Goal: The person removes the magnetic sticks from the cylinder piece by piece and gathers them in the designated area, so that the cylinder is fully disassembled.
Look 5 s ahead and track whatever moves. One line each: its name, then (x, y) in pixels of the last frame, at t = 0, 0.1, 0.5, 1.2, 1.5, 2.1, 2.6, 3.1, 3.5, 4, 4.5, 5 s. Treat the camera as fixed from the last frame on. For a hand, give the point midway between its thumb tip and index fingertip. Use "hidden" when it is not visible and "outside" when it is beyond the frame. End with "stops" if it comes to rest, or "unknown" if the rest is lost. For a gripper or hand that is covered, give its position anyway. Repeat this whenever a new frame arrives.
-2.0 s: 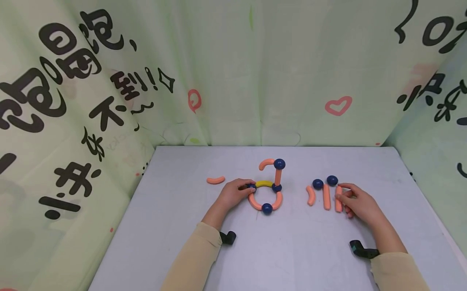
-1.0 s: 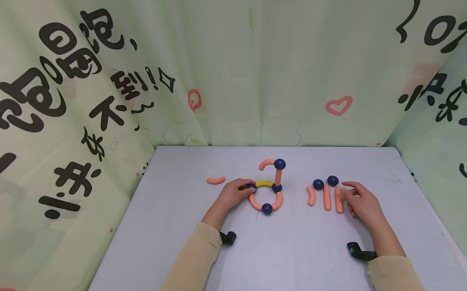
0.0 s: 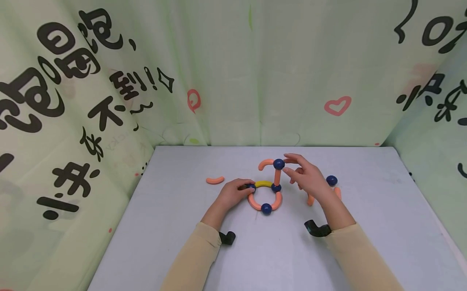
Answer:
curved pink magnetic stick: (265, 162) (265, 162) (265, 162) (265, 162) (265, 162) (265, 162) (265, 163) (264, 165) (264, 165) (261, 165) (254, 172) (238, 183)
left hand: (261, 184) (261, 185) (261, 185) (260, 184) (260, 182) (268, 165) (273, 163) (272, 164) (271, 164) (268, 165) (261, 171) (246, 182)
right hand: (288, 161) (284, 161) (279, 162) stops

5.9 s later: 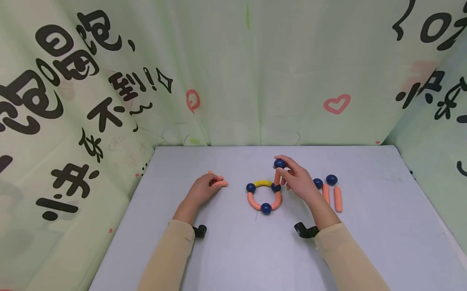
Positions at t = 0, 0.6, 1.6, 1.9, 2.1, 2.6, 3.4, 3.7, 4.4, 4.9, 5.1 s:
blue magnetic ball: (279, 164) (279, 164) (279, 164) (278, 164) (277, 164) (278, 164) (277, 164) (278, 163) (289, 161) (324, 168) (338, 173)
left hand: (228, 182) (231, 181) (271, 178) (279, 182) (281, 183) stops
right hand: (281, 163) (280, 163) (280, 163) (279, 162) (279, 162) (279, 162) (278, 163) (279, 161) (290, 159) (327, 166) (339, 170)

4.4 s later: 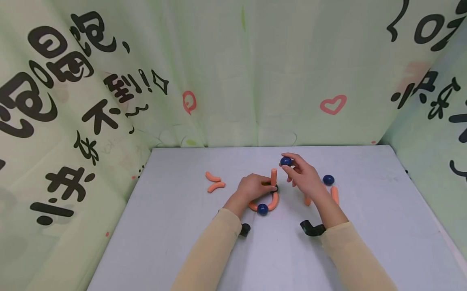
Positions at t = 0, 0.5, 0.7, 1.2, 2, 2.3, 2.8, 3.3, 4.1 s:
blue magnetic ball: (286, 162) (321, 168) (334, 173) (343, 179) (342, 182) stops
right hand: (287, 159) (323, 166) (336, 170) (345, 175) (345, 178) (346, 176) (328, 170) (290, 169) (277, 173)

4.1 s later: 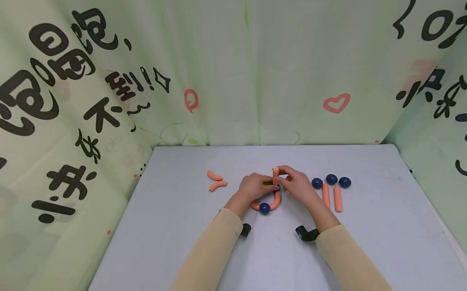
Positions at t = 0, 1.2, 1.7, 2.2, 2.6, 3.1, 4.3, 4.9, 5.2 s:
straight pink magnetic stick: (276, 176) (280, 174) (295, 173) (328, 179) (350, 189) (353, 196) (352, 199) stops
right hand: (279, 173) (285, 169) (299, 164) (332, 169) (352, 177) (354, 185) stops

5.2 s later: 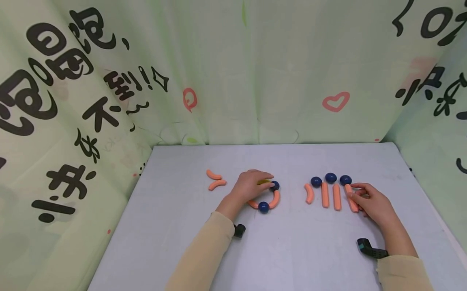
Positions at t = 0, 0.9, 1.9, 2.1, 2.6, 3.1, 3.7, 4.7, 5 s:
left hand: (278, 181) (263, 202) (263, 204) unknown
right hand: (352, 187) (353, 185) (278, 196) (270, 202) (267, 204) (267, 205) (268, 204) (269, 200) (270, 189)

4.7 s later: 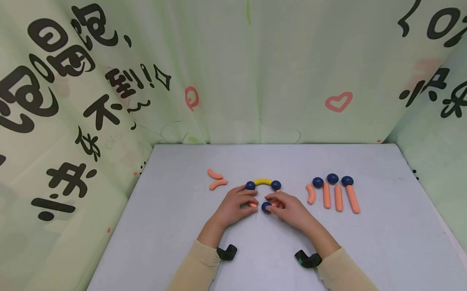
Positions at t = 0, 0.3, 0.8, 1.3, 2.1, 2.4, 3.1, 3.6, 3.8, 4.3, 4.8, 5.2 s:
curved pink magnetic stick: (252, 204) (251, 204) (251, 203) (251, 204) (251, 204) (251, 204) (250, 204) (250, 202) (247, 201) (228, 195) (221, 192) (219, 190)
right hand: (271, 201) (272, 190) (263, 174) (266, 177) (253, 184) stops

